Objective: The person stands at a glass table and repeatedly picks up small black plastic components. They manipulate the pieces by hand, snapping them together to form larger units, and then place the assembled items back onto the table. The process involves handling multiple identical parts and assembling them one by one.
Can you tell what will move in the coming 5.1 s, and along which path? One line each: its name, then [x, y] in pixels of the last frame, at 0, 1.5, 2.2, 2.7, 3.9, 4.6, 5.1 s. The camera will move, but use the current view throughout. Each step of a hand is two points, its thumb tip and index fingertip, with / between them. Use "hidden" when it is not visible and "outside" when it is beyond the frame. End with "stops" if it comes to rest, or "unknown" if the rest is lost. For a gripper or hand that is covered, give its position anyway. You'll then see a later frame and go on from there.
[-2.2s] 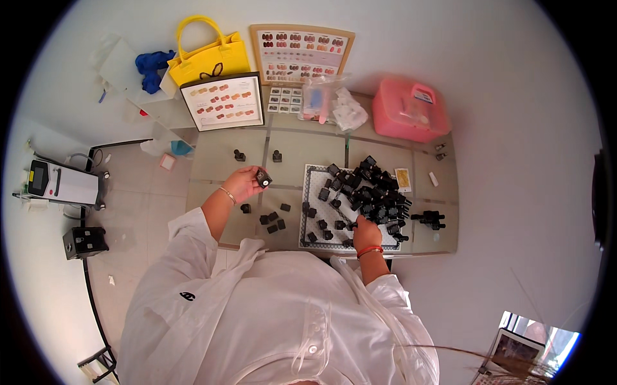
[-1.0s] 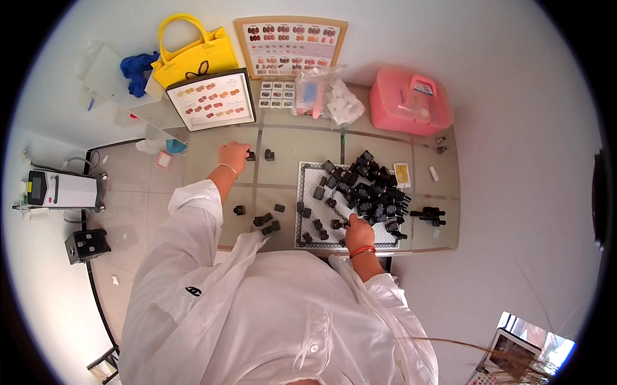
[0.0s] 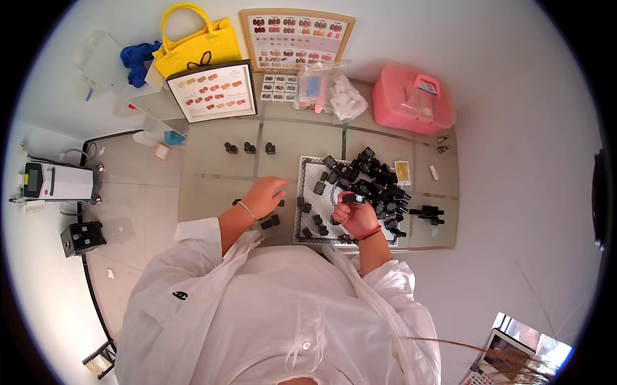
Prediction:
small black nail polish bottle: [353, 199] [314, 176] [330, 186] [327, 187] [293, 148] stops
small black nail polish bottle: hidden hidden hidden hidden hidden [351, 183] [336, 188]
left hand: [284, 193]/[287, 184] [307, 175]/[314, 172] [316, 190]/[324, 198] [319, 211]/[316, 186] [288, 149]/[289, 144] [302, 191]/[309, 180] [302, 191]/[304, 179]
right hand: [349, 194]/[343, 199] [337, 208]/[342, 204] [343, 187]/[337, 189] [339, 185]/[336, 206] [344, 207]/[343, 210] [351, 189]/[352, 189] [343, 185]/[347, 186]

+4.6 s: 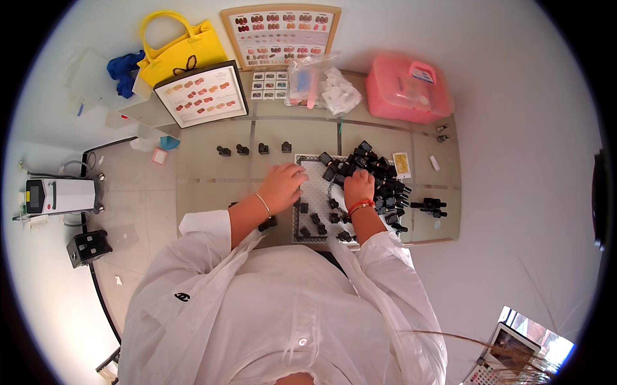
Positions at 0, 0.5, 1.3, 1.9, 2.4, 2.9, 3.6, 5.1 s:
small black nail polish bottle: [347, 180] [332, 186] [323, 200] [302, 211] [268, 186] [265, 193] stops
small black nail polish bottle: hidden hidden hidden hidden hidden [338, 183] [315, 219] [250, 193]
left hand: [298, 190]/[304, 179] [297, 191]/[299, 179] [317, 190]/[323, 202] [306, 222]/[303, 210] [270, 192]/[267, 184] [261, 200]/[262, 186] [311, 234]/[308, 213] [251, 198]/[248, 188]
right hand: [349, 185]/[350, 184] [340, 182]/[344, 182] [321, 183]/[314, 194] [315, 202]/[313, 201] [360, 196]/[363, 183] [339, 196]/[338, 179] [322, 204]/[309, 215] [358, 189]/[361, 177]

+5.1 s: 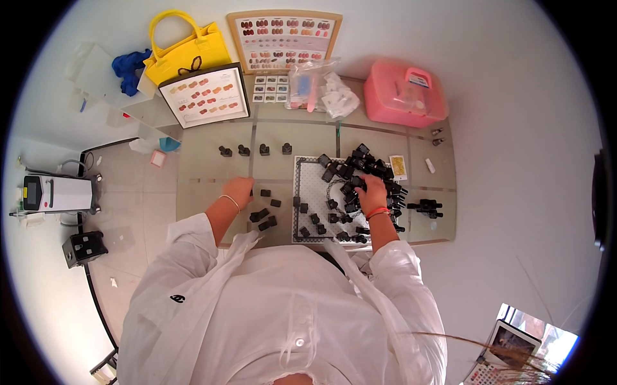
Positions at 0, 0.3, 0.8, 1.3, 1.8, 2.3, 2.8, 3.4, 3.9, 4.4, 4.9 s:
small black nail polish bottle: [358, 183] [339, 185] [329, 211] [302, 208] [233, 175] [298, 209] [238, 219] hidden hidden hidden hidden
small black nail polish bottle: hidden hidden hidden hidden hidden hidden hidden [360, 182] [360, 182] [312, 198] [312, 215]
left hand: [250, 199]/[248, 189] [250, 201]/[250, 190] [260, 192]/[265, 178] [296, 217]/[299, 200] [240, 184]/[236, 172] [289, 218]/[301, 185] [238, 227]/[237, 217] [238, 225]/[238, 223] [245, 233]/[240, 224] [302, 214]/[301, 189] [310, 226]/[316, 208]
right hand: [355, 190]/[358, 178] [346, 192]/[335, 176] [338, 197]/[321, 213] [320, 195]/[307, 201] [362, 195]/[364, 192] [302, 216]/[305, 203] [361, 202]/[364, 197] [359, 191]/[360, 190] [359, 190]/[359, 190] [320, 203]/[321, 190] [311, 215]/[306, 199]

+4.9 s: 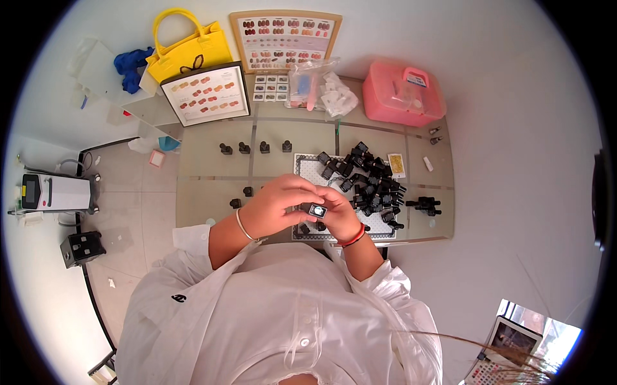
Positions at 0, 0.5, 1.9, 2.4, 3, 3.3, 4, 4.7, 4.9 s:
small black nail polish bottle: [314, 210] [309, 216] hidden hidden hidden hidden hidden [291, 214] [291, 214]
small black nail polish bottle: hidden [352, 204] [350, 204] [358, 205] [326, 220] [324, 221] [306, 217] [280, 189] [285, 190]
left hand: [312, 220]/[319, 202] [308, 229]/[308, 208] [286, 222]/[289, 218] [287, 219]/[289, 216] [315, 229]/[326, 211] [310, 231]/[319, 216] [308, 232]/[310, 210] [284, 197]/[279, 187] [287, 197]/[283, 188]
right hand: [312, 211]/[308, 194] [327, 207]/[311, 210] [360, 201]/[359, 198] [363, 186]/[354, 194] [333, 187]/[321, 214] [325, 190]/[317, 220] [316, 195]/[312, 215] [368, 200]/[382, 198] [370, 200]/[383, 198]

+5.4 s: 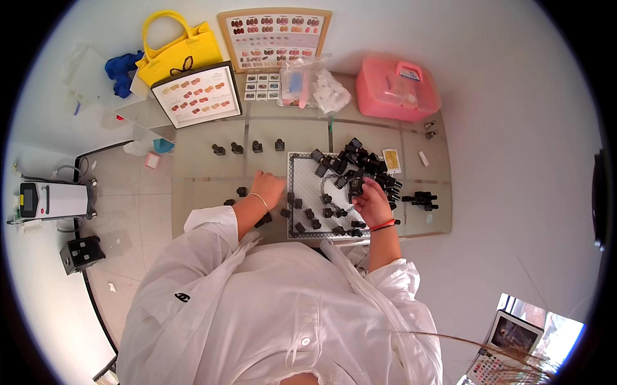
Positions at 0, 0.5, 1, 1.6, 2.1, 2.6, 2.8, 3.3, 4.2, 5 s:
small black nail polish bottle: [356, 186] [342, 183] [315, 205] [317, 214] [287, 224] [281, 236] [280, 241] [288, 241] [291, 224] [300, 220]
left hand: [280, 196]/[278, 189] [286, 190]/[284, 181] [305, 208]/[322, 192] [310, 218]/[313, 202] [294, 204]/[296, 227] [297, 221]/[290, 242] [297, 227]/[291, 247] [300, 226]/[296, 240] [289, 207]/[301, 219] [301, 200]/[308, 202]
right hand: [366, 185]/[362, 181] [353, 180]/[341, 186] [322, 191]/[316, 202] [321, 196]/[314, 202] [309, 210]/[303, 209] [308, 209]/[303, 212] [308, 208]/[302, 211] [311, 205]/[304, 209] [301, 229]/[303, 222] [300, 221]/[305, 207]

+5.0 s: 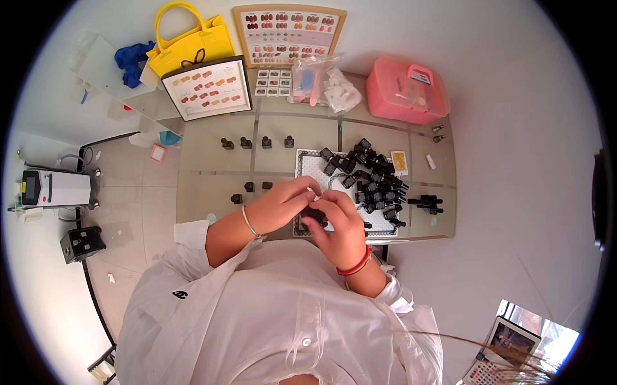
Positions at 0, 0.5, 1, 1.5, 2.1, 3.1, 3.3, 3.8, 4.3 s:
small black nail polish bottle: [311, 217] [313, 202] [310, 190] [297, 192] [212, 160] [206, 160] stops
left hand: [311, 197]/[318, 200] [309, 186]/[305, 191] [311, 190]/[308, 185] [297, 192]/[293, 187] [211, 161]/[207, 158] [208, 164]/[200, 160] [220, 166]/[213, 160] [241, 174]/[236, 168] [254, 184]/[250, 178]
right hand: [310, 218]/[316, 204] [325, 199]/[319, 202] [312, 207]/[317, 189] [318, 206]/[317, 193] [360, 196]/[362, 192] [372, 203]/[380, 191] [372, 204]/[380, 188] [373, 204]/[378, 192] [361, 190]/[366, 172]

